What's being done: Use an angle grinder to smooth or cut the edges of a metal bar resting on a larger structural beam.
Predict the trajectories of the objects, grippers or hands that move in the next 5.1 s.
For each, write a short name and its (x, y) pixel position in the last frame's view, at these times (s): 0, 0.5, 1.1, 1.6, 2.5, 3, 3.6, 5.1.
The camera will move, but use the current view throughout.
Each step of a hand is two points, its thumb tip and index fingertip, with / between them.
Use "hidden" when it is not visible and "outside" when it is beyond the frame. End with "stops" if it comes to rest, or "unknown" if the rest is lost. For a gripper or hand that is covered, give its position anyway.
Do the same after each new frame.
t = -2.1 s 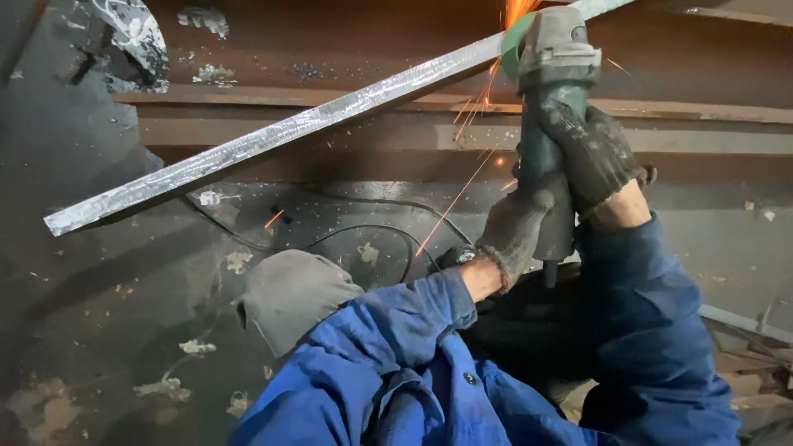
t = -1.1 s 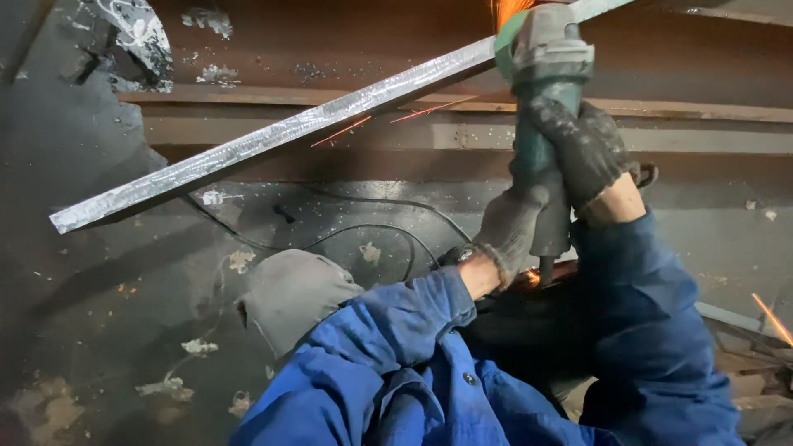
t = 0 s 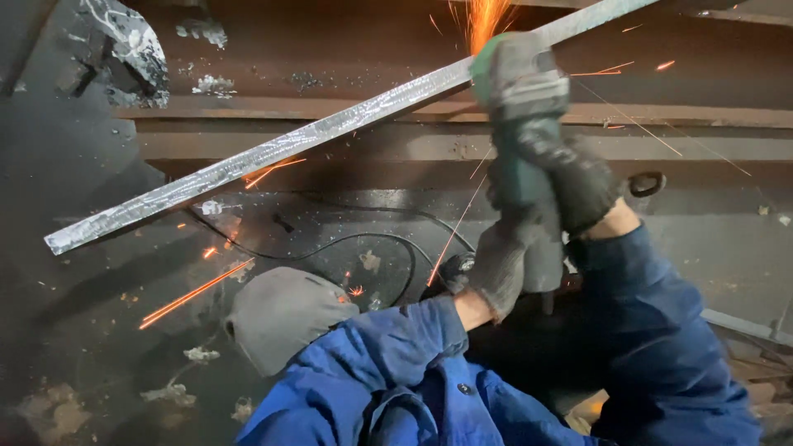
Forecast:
green angle grinder: (525, 149) (519, 144) (484, 153) (468, 154) (483, 144) (493, 145) (457, 163) (519, 140)
left hand: (534, 216)/(548, 215) (531, 206)/(549, 213) (506, 218)/(516, 206) (493, 216)/(511, 214) (499, 215)/(514, 219) (513, 220)/(522, 222) (484, 225)/(506, 233) (523, 211)/(531, 216)
right hand: (532, 139)/(506, 133) (526, 131)/(509, 126) (536, 114)/(512, 115) (478, 144)/(473, 137) (495, 147)/(482, 138) (504, 137)/(486, 136) (457, 156)/(448, 147) (484, 90)/(453, 95)

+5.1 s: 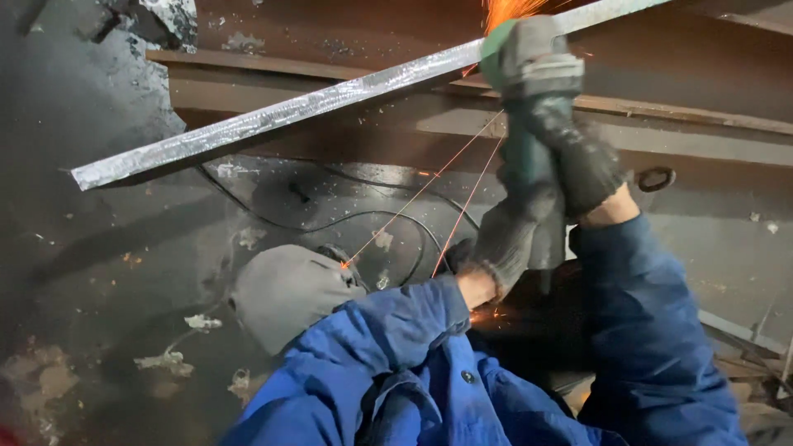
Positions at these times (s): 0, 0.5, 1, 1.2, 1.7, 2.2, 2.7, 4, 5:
green angle grinder: (535, 133) (501, 143) (512, 136) (531, 133) (521, 138) (519, 126) (516, 109) (565, 91) (537, 94)
left hand: (540, 198)/(544, 206) (512, 209)/(520, 213) (532, 198)/(544, 211) (537, 197)/(544, 203) (536, 202)/(540, 206) (538, 192)/(547, 193) (530, 177)/(541, 191) (552, 158)/(560, 166) (539, 171)/(547, 179)
right hand: (501, 84)/(469, 88) (495, 147)/(484, 131) (510, 128)/(504, 126) (530, 125)/(520, 123) (580, 106)/(572, 103) (520, 112)/(525, 101) (511, 102)/(517, 94) (538, 60)/(544, 55) (543, 76)/(515, 79)

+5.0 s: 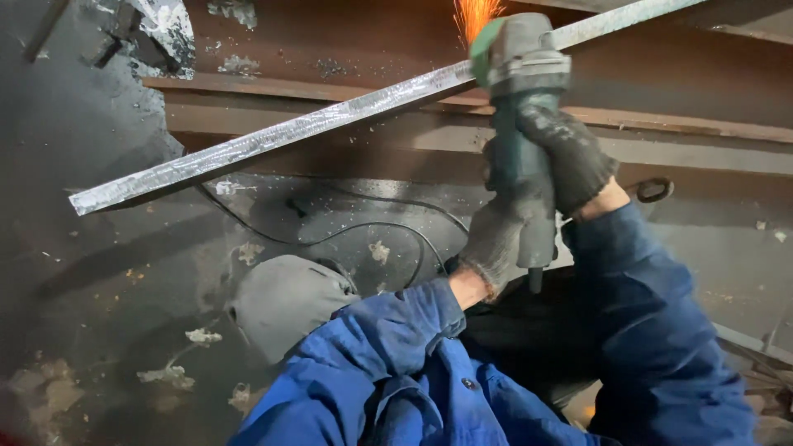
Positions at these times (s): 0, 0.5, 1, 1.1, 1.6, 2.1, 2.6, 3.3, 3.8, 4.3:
green angle grinder: (525, 129) (508, 128) (505, 125) (481, 136) (494, 145) (491, 141) (499, 151) (530, 150) (528, 147) (513, 148)
left hand: (531, 200)/(540, 206) (522, 192)/(533, 202) (517, 188)/(532, 201) (503, 198)/(523, 204) (517, 208)/(528, 212) (512, 204)/(528, 212) (521, 213)/(535, 221) (541, 216)/(549, 227) (537, 217)/(543, 229) (527, 222)/(535, 225)
right hand: (527, 117)/(502, 117) (507, 117)/(492, 118) (507, 115)/(492, 114) (484, 123)/(473, 122) (497, 134)/(485, 135) (494, 132)/(484, 128) (499, 145)/(486, 145) (525, 147)/(509, 144) (521, 141)/(508, 141) (499, 144)/(488, 142)

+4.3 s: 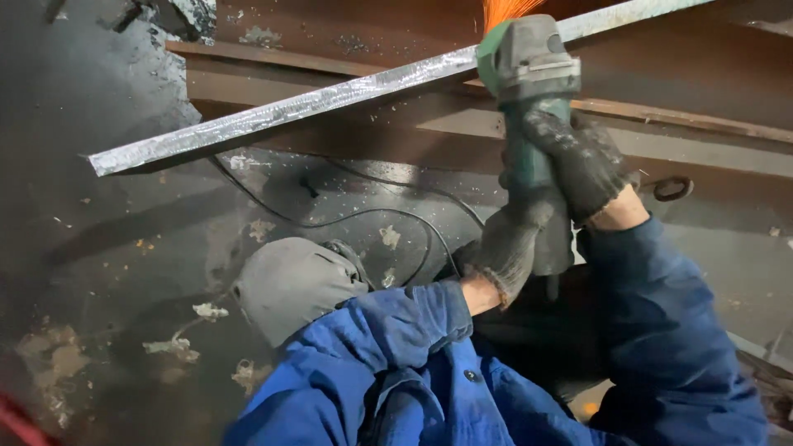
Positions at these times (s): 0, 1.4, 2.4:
green angle grinder: (537, 133) (520, 129) (453, 134)
left hand: (544, 210)/(551, 215) (526, 208)/(537, 207) (477, 203)/(499, 210)
right hand: (525, 125)/(512, 124) (510, 126)/(507, 116) (445, 151)/(443, 122)

